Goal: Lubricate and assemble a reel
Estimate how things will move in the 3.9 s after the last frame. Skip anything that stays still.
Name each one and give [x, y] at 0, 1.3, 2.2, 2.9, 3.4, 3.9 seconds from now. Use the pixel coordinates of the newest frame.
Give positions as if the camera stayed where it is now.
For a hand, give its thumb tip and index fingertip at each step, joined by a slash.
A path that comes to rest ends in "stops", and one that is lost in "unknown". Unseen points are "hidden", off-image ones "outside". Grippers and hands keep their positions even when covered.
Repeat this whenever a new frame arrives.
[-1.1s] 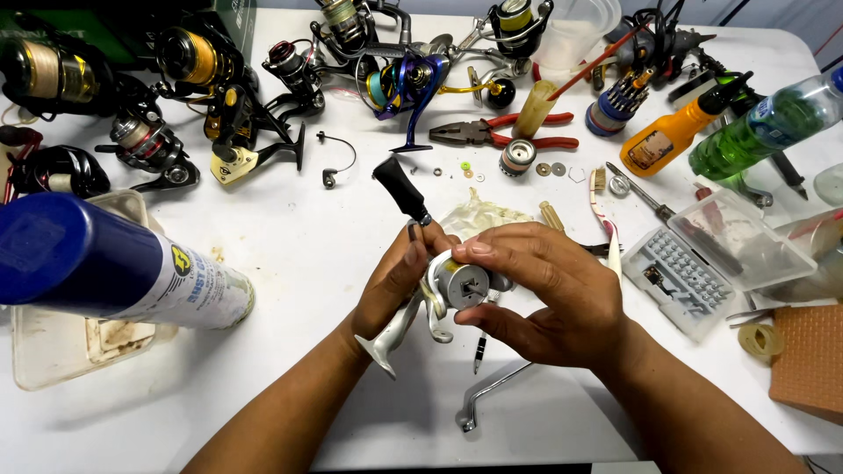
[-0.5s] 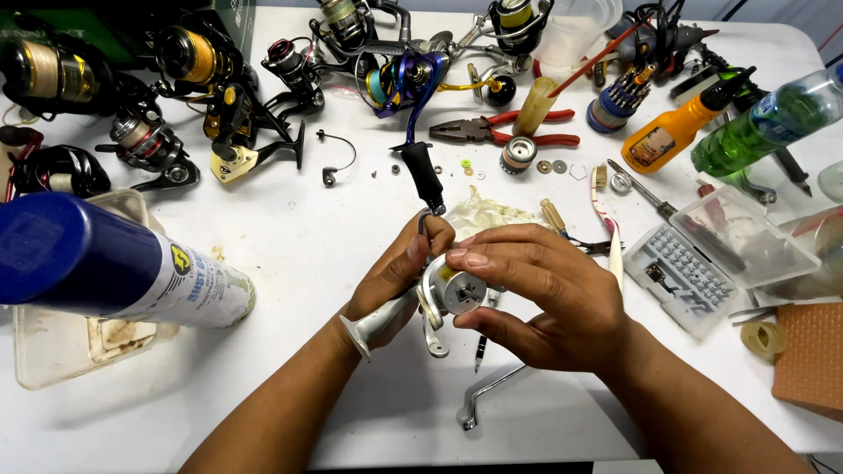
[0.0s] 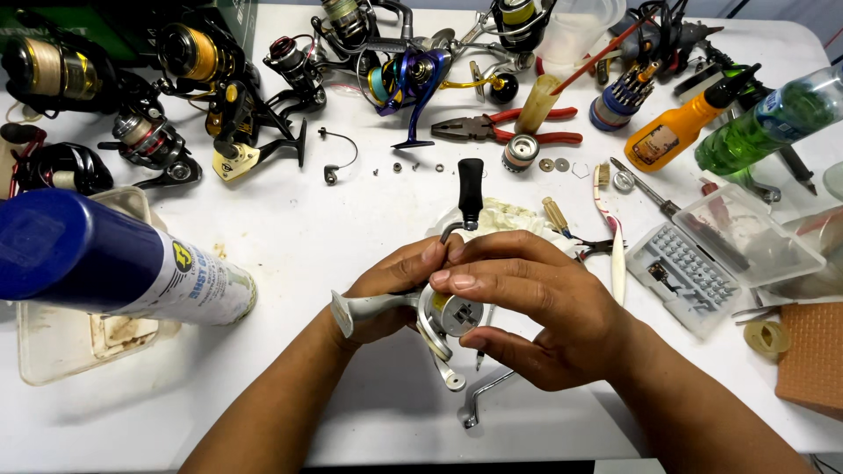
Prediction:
silver spinning reel with black handle knob: [441, 303] [466, 257] [460, 245] [470, 252] [473, 260] [480, 258]
left hand: [439, 243]/[451, 270] [431, 267]/[441, 251] [460, 259]/[428, 224] [435, 244]/[436, 256] [455, 252]/[446, 272] [482, 261]/[472, 218]
right hand: [469, 337]/[463, 286] [465, 287]/[498, 231] [474, 263]/[499, 219] [488, 243]/[491, 250] [490, 222]/[493, 265] [524, 218]/[534, 274]

